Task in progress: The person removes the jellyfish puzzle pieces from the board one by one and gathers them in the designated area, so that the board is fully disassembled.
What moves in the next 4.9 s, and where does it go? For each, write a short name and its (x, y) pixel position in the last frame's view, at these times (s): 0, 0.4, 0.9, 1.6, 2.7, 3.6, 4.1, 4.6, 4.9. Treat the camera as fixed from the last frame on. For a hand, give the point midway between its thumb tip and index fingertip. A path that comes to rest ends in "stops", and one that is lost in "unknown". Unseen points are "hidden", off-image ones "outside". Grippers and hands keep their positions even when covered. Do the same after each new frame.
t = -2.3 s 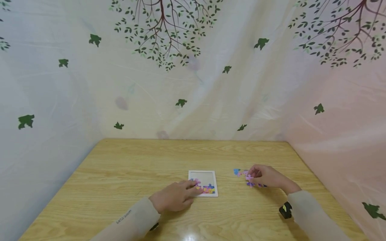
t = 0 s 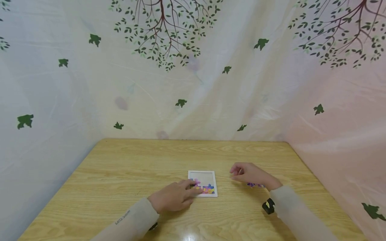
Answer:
green and pink edge puzzle piece: (196, 181) (196, 181) (196, 181) (194, 182) (195, 182) (197, 180) (215, 176) (235, 177) (241, 179)
left hand: (199, 194) (199, 195) (198, 197) (197, 200) stops
right hand: (232, 176) (224, 177) (212, 179) (197, 183) (197, 181) (199, 178) (215, 174) (235, 175) (241, 177)

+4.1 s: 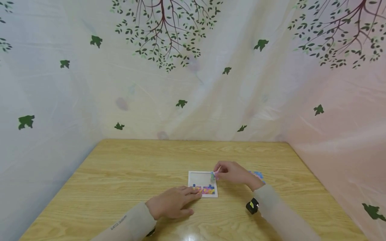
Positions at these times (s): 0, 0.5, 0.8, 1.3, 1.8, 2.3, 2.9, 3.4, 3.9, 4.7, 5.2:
green and pink edge puzzle piece: (215, 176) (235, 177) (241, 179) (240, 182) (241, 182) (240, 182) hidden hidden hidden hidden hidden
right hand: (215, 174) (235, 176) (241, 177) (240, 180) (240, 180) (240, 178) (225, 185) (212, 189) (212, 189) (212, 189) (216, 185)

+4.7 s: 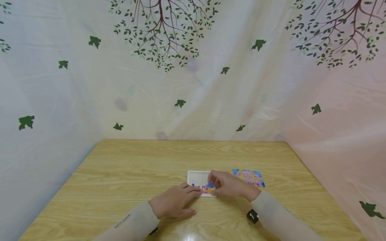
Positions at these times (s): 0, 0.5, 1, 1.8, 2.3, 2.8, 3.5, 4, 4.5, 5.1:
purple and orange corner puzzle piece: (210, 189) (214, 187) (235, 187) (262, 191) (263, 193) stops
right hand: (210, 189) (214, 185) (235, 184) (263, 189) (264, 190) (263, 190) (253, 183) (232, 184) (211, 187) (205, 189)

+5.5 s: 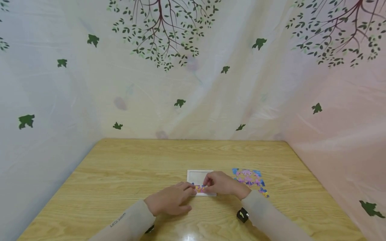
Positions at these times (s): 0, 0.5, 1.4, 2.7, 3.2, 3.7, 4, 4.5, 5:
pink and orange edge puzzle piece: (201, 189) (201, 189) (205, 190) (253, 189) (255, 192) stops
right hand: (204, 189) (205, 189) (206, 188) (255, 187) (255, 190) (254, 191) (254, 191) (255, 191) (248, 186)

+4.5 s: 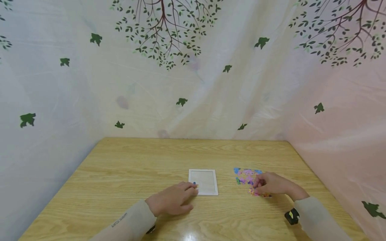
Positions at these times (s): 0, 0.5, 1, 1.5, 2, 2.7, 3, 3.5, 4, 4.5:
yellow corner puzzle piece with blue tab: (195, 186) (195, 186) (195, 186) (195, 186) (195, 186) (194, 188) (194, 188) (194, 188) (201, 187) (224, 187)
right hand: (255, 190) (248, 184) (231, 183) (208, 183) (197, 186) (196, 187) (196, 186) (196, 184) (202, 183) (224, 182)

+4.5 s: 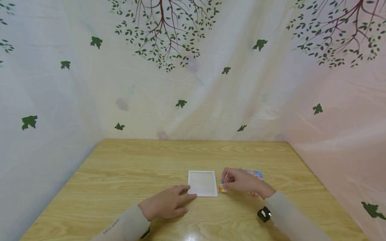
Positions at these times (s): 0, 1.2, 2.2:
yellow corner puzzle piece with blue tab: (223, 187) (242, 192) (242, 193)
right hand: (223, 183) (241, 188) (242, 187)

